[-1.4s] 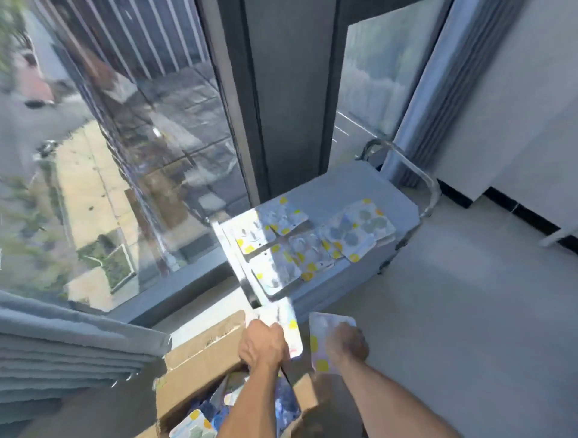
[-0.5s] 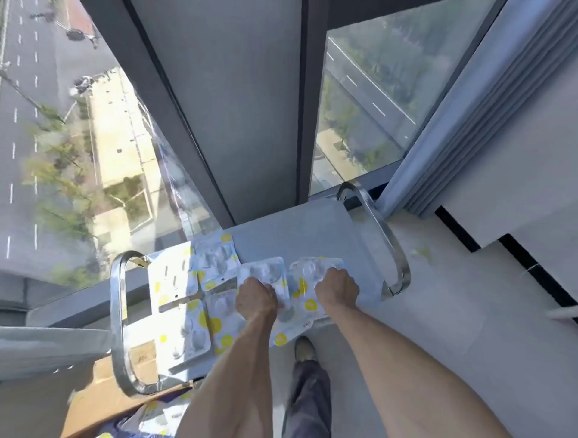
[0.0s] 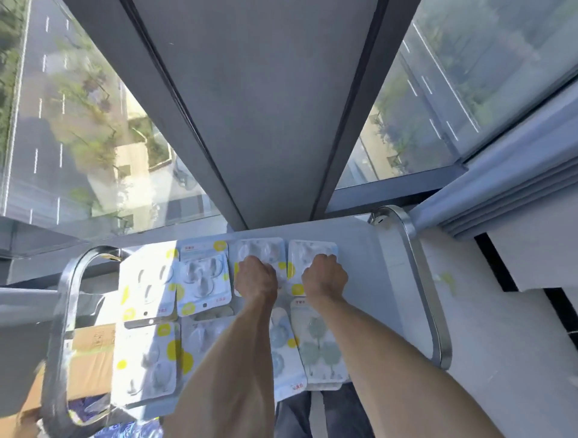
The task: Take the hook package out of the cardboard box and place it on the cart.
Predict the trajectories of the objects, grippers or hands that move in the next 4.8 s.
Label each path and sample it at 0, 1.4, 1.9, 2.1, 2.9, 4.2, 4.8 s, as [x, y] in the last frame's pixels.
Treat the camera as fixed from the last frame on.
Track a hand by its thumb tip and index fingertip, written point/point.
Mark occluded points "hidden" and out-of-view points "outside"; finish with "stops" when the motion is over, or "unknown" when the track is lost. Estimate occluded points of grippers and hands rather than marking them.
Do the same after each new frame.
white oval hook package: hidden hidden [146, 408] [146, 408] [146, 408] [129, 413] [88, 412]
white hook package: hidden hidden hidden [165, 413] [165, 413] [158, 426] [156, 430]
left hand: [261, 269]/[260, 275] outside outside outside [105, 430]/[110, 426] [113, 436]/[113, 437] [101, 411]/[106, 414]
right hand: [316, 269]/[320, 265] outside outside outside [142, 425]/[151, 415] [141, 435]/[148, 425] [141, 437]/[145, 431]

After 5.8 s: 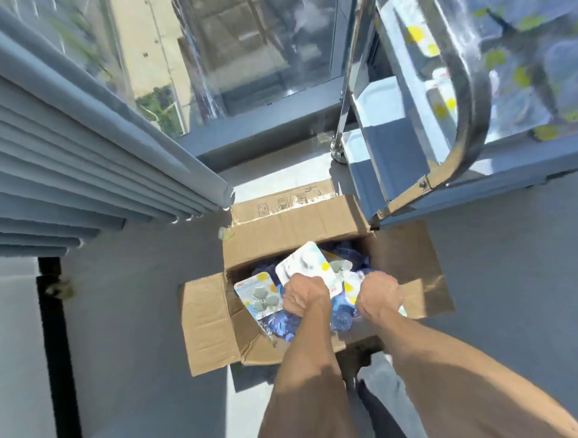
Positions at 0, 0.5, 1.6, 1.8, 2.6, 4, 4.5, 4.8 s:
white oval hook package: [309, 270] outside outside outside outside hidden hidden hidden
white hook package: [368, 293] outside outside outside outside hidden hidden hidden
green hexagon hook package: [340, 266] [340, 266] [340, 266] [340, 266] [340, 266] [340, 266] [316, 275] [325, 271]
left hand: [308, 280]/[303, 282] [571, 215]/[535, 225] outside outside outside [349, 423]/[315, 410] [275, 300]/[266, 293] [292, 271]/[288, 263]
right hand: [372, 288]/[371, 282] outside outside outside outside [407, 332]/[393, 313] [320, 285]/[322, 285] [327, 276]/[328, 275]

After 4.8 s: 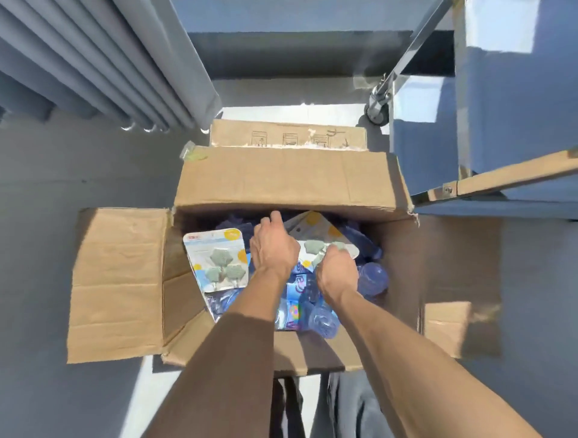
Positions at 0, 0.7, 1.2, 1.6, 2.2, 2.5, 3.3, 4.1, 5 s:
green hexagon hook package: [325, 253] [345, 251] [362, 268] [345, 295] [345, 287] [358, 262] hidden hidden hidden
green hexagon hook package: [313, 227] [308, 235] [311, 259] [300, 272] [302, 271] [305, 255] hidden hidden hidden
left hand: [281, 239]/[276, 226] [294, 244]/[295, 241] [299, 235]/[297, 217] [280, 308]/[276, 305] [293, 282]/[291, 284] [292, 271]/[291, 273] unknown
right hand: [328, 260]/[328, 258] [345, 269]/[347, 263] [358, 289]/[367, 280] [345, 309]/[349, 303] [344, 296]/[348, 294] [356, 278]/[361, 271] unknown

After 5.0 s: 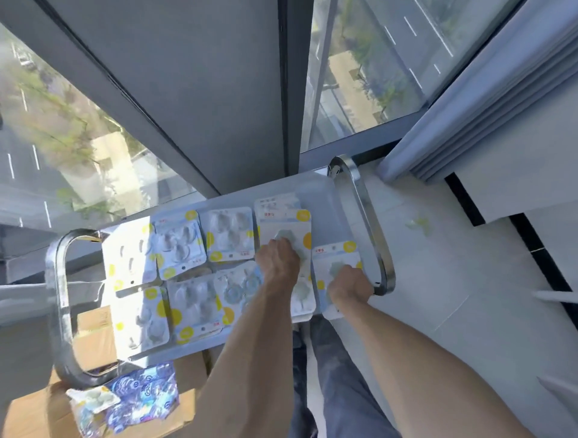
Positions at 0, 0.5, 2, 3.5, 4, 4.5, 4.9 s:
green hexagon hook package: [339, 275] [334, 276] [343, 261] stops
green hexagon hook package: [285, 242] [308, 217] [318, 197] stops
green hexagon hook package: [93, 397] [93, 397] [93, 397] [89, 395] [113, 409] [145, 397] [155, 400]
blue flower hook package: hidden hidden hidden [68, 420] [70, 420] [92, 403] [102, 398]
left hand: [284, 249]/[282, 248] [307, 228]/[309, 222] outside [71, 428]/[67, 431] outside/[53, 428] [92, 426]/[88, 416] [102, 408]/[101, 409]
right hand: [341, 286]/[341, 283] [341, 278]/[344, 275] outside [87, 400]/[95, 378] [106, 413]/[111, 402] [131, 416]/[138, 395] [136, 405]/[140, 396]

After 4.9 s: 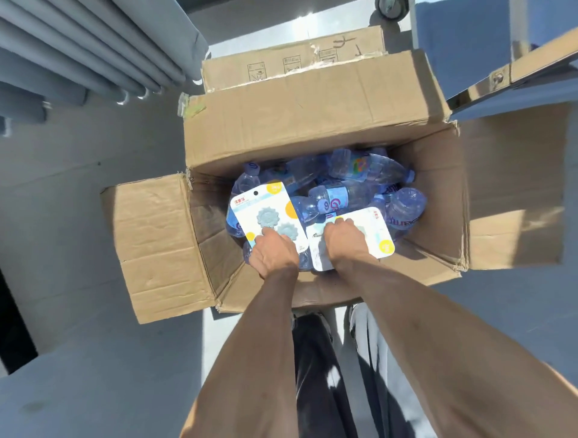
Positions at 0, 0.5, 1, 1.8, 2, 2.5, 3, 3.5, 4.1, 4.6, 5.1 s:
green hexagon hook package: [350, 238] [359, 240] [384, 224] hidden hidden hidden hidden hidden hidden hidden hidden
blue flower hook package: [269, 219] [279, 220] [297, 199] hidden hidden hidden hidden hidden hidden hidden hidden
left hand: [278, 233]/[270, 236] [280, 233]/[277, 233] [296, 215]/[297, 209] unknown
right hand: [337, 236]/[333, 226] [357, 226]/[356, 217] [377, 204]/[384, 189] unknown

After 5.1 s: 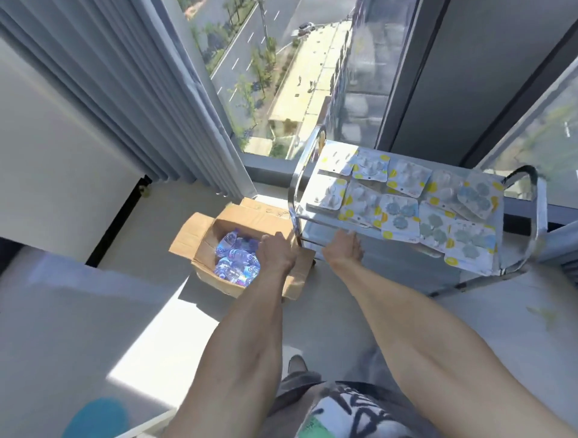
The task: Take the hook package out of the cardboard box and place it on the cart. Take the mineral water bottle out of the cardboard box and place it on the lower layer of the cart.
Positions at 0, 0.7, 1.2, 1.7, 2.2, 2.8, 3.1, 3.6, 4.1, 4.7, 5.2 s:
mineral water bottle: hidden hidden hidden hidden [247, 277] [251, 280] [252, 271] [294, 301] [337, 335] [339, 357] [329, 355]
mineral water bottle: hidden hidden hidden [261, 261] [261, 261] [263, 267] [270, 266] [310, 283] [365, 325] [363, 342] [351, 349]
left hand: [287, 250]/[282, 243] [233, 261]/[229, 255] [240, 260]/[237, 256] [239, 263]/[236, 258] [257, 275]/[255, 270] [263, 286]/[256, 280] [252, 266]/[247, 271] [296, 305]/[300, 300] [328, 342]/[337, 334] [336, 358]/[345, 351] [331, 360]/[335, 343]
right hand: [334, 245]/[337, 240] [283, 261]/[284, 257] [268, 262]/[272, 262] [264, 264]/[267, 262] [272, 268]/[275, 262] [267, 283]/[270, 274] [265, 273]/[276, 267] [311, 301]/[316, 297] [360, 350]/[356, 337] [360, 367]/[357, 352] [349, 366]/[345, 354]

